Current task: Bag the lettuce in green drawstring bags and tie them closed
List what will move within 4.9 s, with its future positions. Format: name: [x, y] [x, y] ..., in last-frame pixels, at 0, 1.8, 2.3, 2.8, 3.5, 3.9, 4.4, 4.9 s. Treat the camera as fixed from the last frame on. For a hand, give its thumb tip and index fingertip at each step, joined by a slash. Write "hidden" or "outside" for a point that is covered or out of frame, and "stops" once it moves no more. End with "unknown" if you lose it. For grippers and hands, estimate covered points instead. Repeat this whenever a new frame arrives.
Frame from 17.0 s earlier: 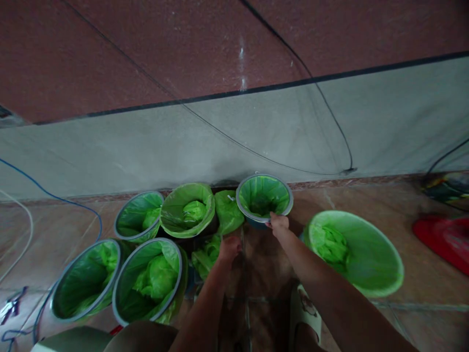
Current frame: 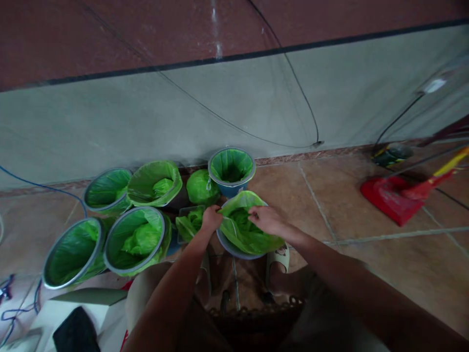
left hand: [219, 215]/[222, 210] [229, 220]/[230, 216] [220, 214]/[222, 210] [220, 214]/[222, 210] [219, 214]/[221, 209] [217, 198]/[220, 192] [243, 195]/[244, 189] [243, 204]/[246, 212]
right hand: [250, 218]/[249, 215] [240, 219]/[238, 216] [253, 222]/[255, 221] [268, 198]/[269, 199] unknown

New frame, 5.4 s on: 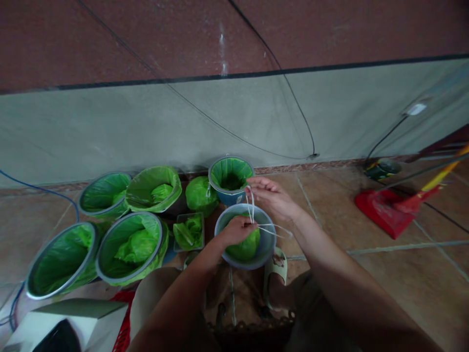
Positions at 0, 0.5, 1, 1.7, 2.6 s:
left hand: [256, 226]/[259, 229] [244, 219]/[247, 220] [246, 219]/[253, 217] [242, 213]/[248, 214] [238, 214]/[242, 215]
right hand: [250, 190]/[246, 184] [251, 233]/[259, 236] [248, 222]/[240, 219] [246, 210]/[248, 213] [247, 215]/[243, 217]

